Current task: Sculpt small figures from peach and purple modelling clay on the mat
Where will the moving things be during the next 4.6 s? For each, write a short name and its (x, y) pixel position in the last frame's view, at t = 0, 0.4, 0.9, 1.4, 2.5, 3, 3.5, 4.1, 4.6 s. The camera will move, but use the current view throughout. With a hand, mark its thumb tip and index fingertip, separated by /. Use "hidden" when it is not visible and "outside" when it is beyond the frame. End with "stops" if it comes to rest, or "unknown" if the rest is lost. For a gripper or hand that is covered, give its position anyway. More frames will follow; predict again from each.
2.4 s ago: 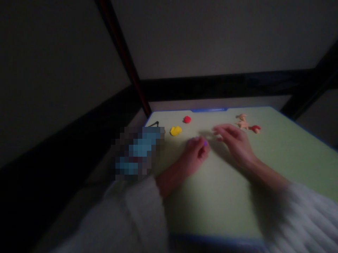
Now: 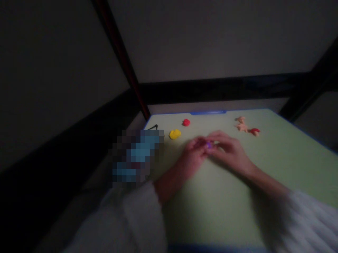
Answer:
left hand: (209, 144)/(206, 140) (205, 139)/(206, 139) (209, 141)/(210, 142) (207, 140)/(208, 150) (207, 145)/(207, 158) (206, 144)/(205, 158) (208, 145)/(206, 161) (206, 145)/(206, 159) (203, 142)/(204, 157)
right hand: (207, 149)/(203, 142) (209, 148)/(213, 146) (208, 148)/(205, 139) (207, 153)/(207, 151) (209, 147)/(213, 159) (208, 148)/(213, 160) (208, 149)/(213, 160) (209, 148)/(215, 159) (210, 142)/(217, 156)

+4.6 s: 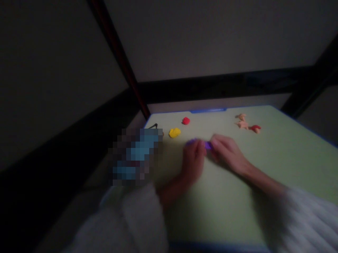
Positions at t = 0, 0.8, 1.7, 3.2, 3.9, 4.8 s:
right hand: (209, 140)/(216, 154) (206, 146)/(213, 159) (208, 143)/(217, 156) (207, 141)/(213, 155) (206, 140)/(216, 158) (206, 153)/(212, 150)

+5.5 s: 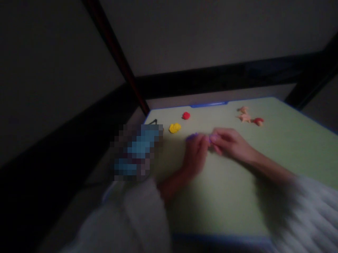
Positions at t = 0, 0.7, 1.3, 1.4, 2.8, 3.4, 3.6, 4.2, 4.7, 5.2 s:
right hand: (207, 139)/(217, 148) (213, 136)/(215, 143) (211, 139)/(213, 144) (210, 140)/(213, 144) (211, 132)/(216, 145) (212, 142)/(209, 136) (212, 141)/(212, 138) (210, 133)/(217, 147) (208, 136)/(217, 147) (213, 129)/(219, 145)

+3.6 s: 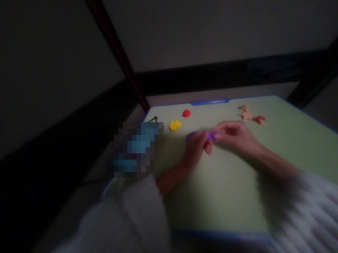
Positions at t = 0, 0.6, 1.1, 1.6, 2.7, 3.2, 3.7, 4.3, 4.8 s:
left hand: (209, 131)/(210, 144) (210, 135)/(209, 148) (210, 135)/(210, 148) (207, 133)/(209, 145) (207, 131)/(210, 143) (209, 132)/(210, 144) (211, 136)/(209, 149) (215, 136)/(211, 149) (214, 134)/(207, 145)
right hand: (213, 138)/(213, 135) (211, 130)/(218, 144) (209, 133)/(218, 144) (214, 127)/(220, 142) (214, 133)/(214, 134) (213, 138)/(213, 135) (211, 136)/(216, 142) (210, 133)/(220, 144) (209, 141)/(211, 144)

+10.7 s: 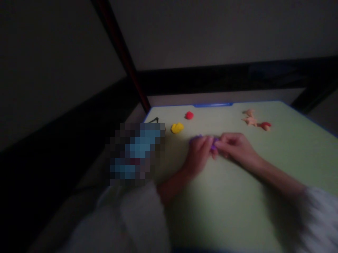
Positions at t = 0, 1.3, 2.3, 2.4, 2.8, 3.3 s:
small purple clay piece: (214, 145) (219, 139) (222, 137) (220, 142) (219, 143) (222, 136)
left hand: (214, 137)/(214, 152) (221, 141)/(220, 149) (215, 136)/(216, 131) (218, 139)/(219, 131) (219, 142)/(222, 142) (202, 130)/(218, 132)
right hand: (211, 144)/(226, 153) (222, 136)/(221, 139) (220, 134)/(221, 146) (217, 138)/(218, 143) (218, 140)/(215, 141) (218, 138)/(220, 136)

